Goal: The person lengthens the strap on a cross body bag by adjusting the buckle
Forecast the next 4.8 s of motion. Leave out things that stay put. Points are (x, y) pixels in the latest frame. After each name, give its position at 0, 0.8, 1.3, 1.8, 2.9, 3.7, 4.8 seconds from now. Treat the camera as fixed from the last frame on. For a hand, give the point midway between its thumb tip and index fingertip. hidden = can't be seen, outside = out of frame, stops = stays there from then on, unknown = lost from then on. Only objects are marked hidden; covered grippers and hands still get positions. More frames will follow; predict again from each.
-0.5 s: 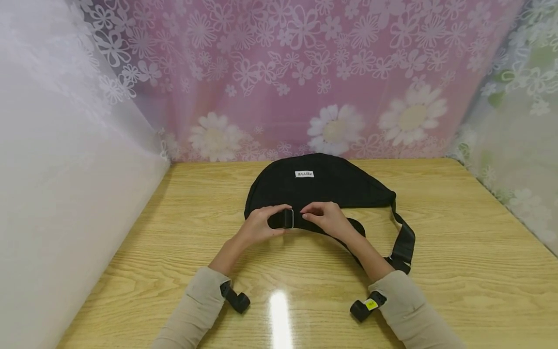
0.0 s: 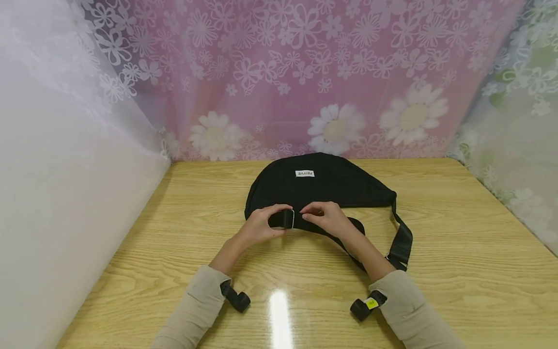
left hand: (295, 219) (295, 220) (295, 219) (294, 219) (294, 220) (293, 215) (276, 217)
right hand: (307, 215) (308, 216) (305, 216) (309, 215) (306, 215) (297, 219) (300, 220)

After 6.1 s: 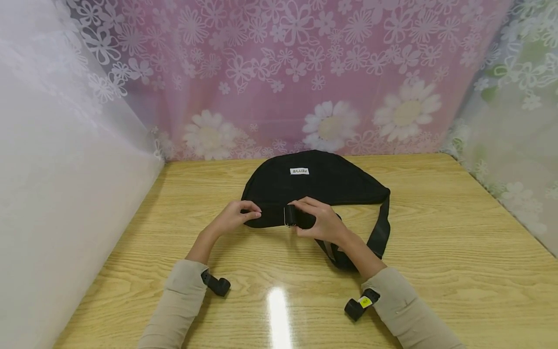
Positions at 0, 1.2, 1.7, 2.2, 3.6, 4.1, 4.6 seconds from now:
left hand: (267, 214) (262, 212) (261, 212) (259, 211) (299, 212) stops
right hand: (298, 216) (305, 213) (310, 212) (312, 214) (308, 210) stops

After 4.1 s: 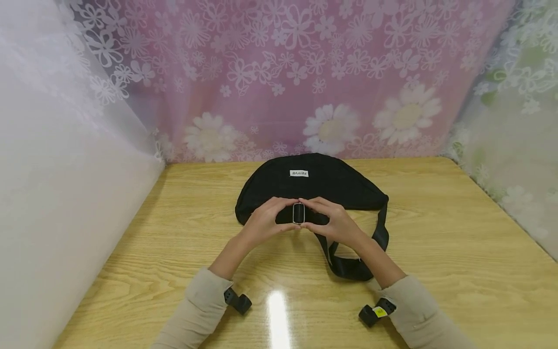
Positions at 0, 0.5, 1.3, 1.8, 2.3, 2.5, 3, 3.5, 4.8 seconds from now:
left hand: (303, 215) (300, 214) (296, 213) (298, 222) (292, 216) stops
right hand: (308, 213) (310, 211) (313, 211) (305, 217) (308, 218) (308, 218) (308, 221) (308, 221) (298, 221)

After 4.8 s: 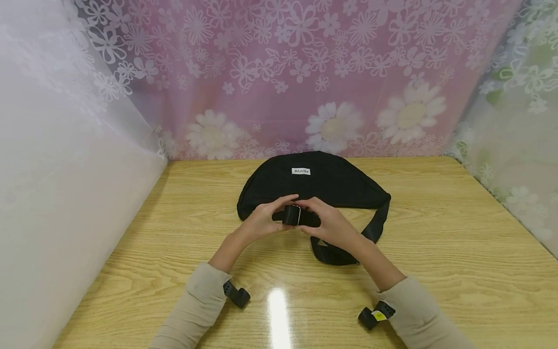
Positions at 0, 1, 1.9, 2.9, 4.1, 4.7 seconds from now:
left hand: (300, 212) (293, 213) (281, 209) (277, 209) stops
right hand: (303, 217) (309, 217) (316, 213) (320, 209) (313, 218) (313, 218)

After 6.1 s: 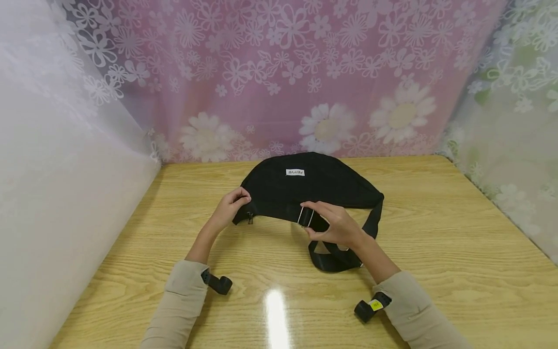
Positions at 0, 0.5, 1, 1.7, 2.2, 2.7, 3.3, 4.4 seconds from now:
left hand: (256, 199) (258, 199) (296, 213) (303, 211) (300, 206) (300, 207) (303, 216) (298, 218)
right hand: (310, 217) (309, 217) (309, 213) (308, 209) (313, 206) (316, 210) stops

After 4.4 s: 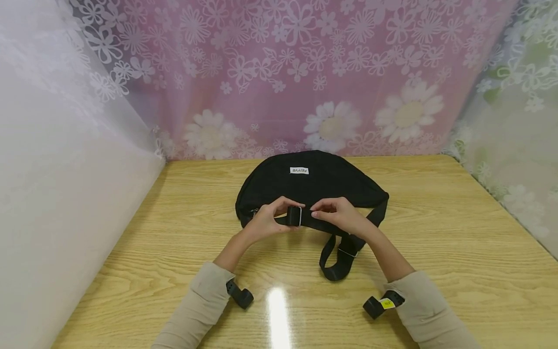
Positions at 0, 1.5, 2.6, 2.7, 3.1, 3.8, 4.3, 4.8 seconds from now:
left hand: (303, 217) (303, 218) (303, 217) (303, 217) (304, 215) (308, 213) (297, 213) (294, 210)

